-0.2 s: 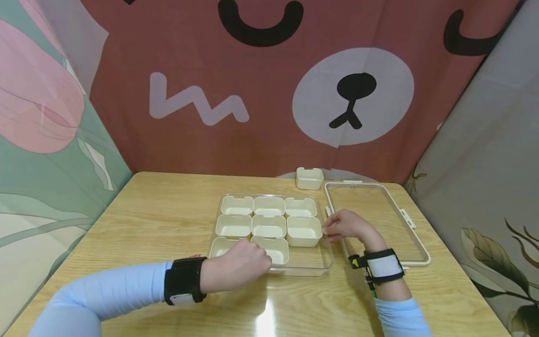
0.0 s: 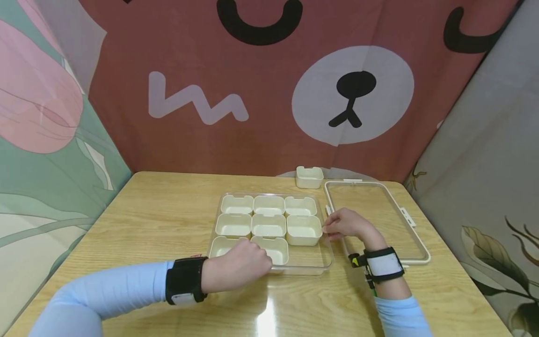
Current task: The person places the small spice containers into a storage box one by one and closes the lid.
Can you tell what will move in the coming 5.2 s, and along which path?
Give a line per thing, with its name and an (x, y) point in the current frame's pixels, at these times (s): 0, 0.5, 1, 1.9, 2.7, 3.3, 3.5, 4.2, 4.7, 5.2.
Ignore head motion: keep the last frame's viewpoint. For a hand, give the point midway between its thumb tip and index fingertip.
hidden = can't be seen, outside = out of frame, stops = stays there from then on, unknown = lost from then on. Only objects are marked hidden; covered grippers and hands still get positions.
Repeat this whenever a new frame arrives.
left hand: (255, 264) (256, 265) (256, 267) (259, 266) (279, 218) (289, 193) (289, 189) (294, 183) (293, 172) (304, 172)

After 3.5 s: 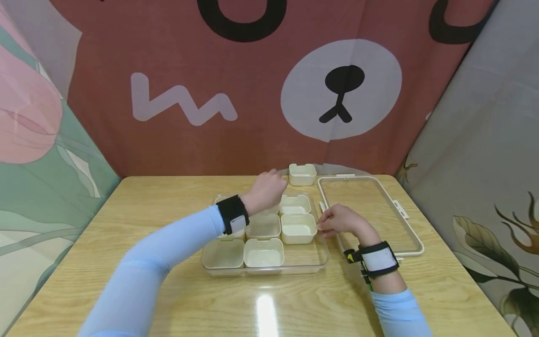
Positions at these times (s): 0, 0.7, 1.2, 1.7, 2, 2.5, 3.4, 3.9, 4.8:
small cream spice container: (302, 174) (302, 174) (302, 174) (302, 174) (302, 174) (307, 175) (306, 176) (307, 172) (319, 175)
left hand: (282, 188) (286, 181) (286, 170) (296, 170) (302, 173) (304, 174) (305, 174) (306, 170) (313, 177)

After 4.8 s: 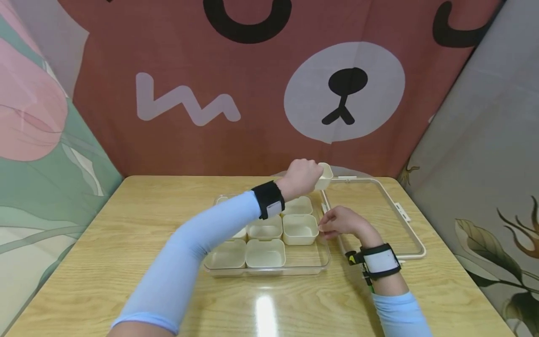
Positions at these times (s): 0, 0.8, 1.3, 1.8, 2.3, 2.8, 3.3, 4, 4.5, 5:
small cream spice container: (322, 176) (317, 186) (313, 206) (311, 223) (313, 238) (312, 247) (309, 252) stops
left hand: (315, 178) (303, 194) (295, 215) (296, 232) (296, 249) (295, 261) (296, 263) (295, 267) stops

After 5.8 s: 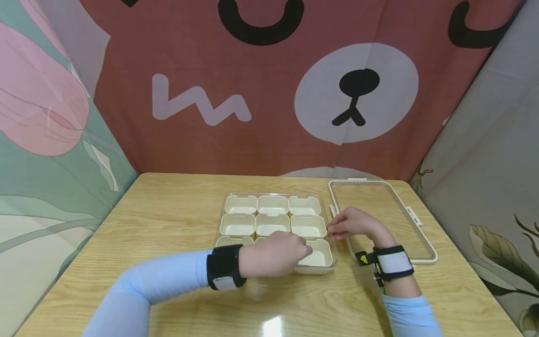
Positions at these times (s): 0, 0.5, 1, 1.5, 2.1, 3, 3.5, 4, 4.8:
left hand: (300, 259) (297, 242) (276, 217) (261, 202) (232, 193) (213, 195) (206, 199) stops
right hand: (331, 230) (334, 227) (340, 219) (350, 213) (370, 212) (406, 211) (415, 216) unknown

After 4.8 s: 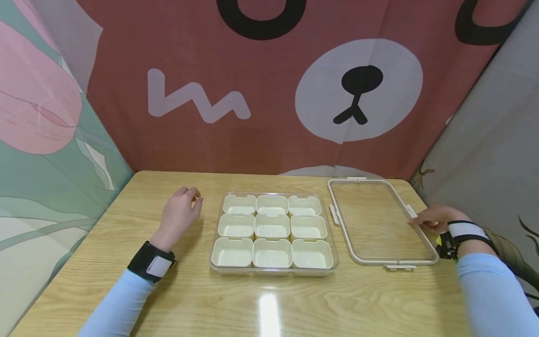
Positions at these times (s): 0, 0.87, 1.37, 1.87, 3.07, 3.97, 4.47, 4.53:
clear box lid with white rim and latches: (378, 220) (379, 219) (377, 218) (378, 216) (378, 215) (367, 204) (351, 205) hidden
left hand: (201, 198) (201, 199) (201, 199) (201, 199) (204, 194) (214, 185) (215, 180) unknown
right hand: (420, 222) (416, 220) (418, 220) (417, 216) (415, 213) (402, 198) (386, 194) unknown

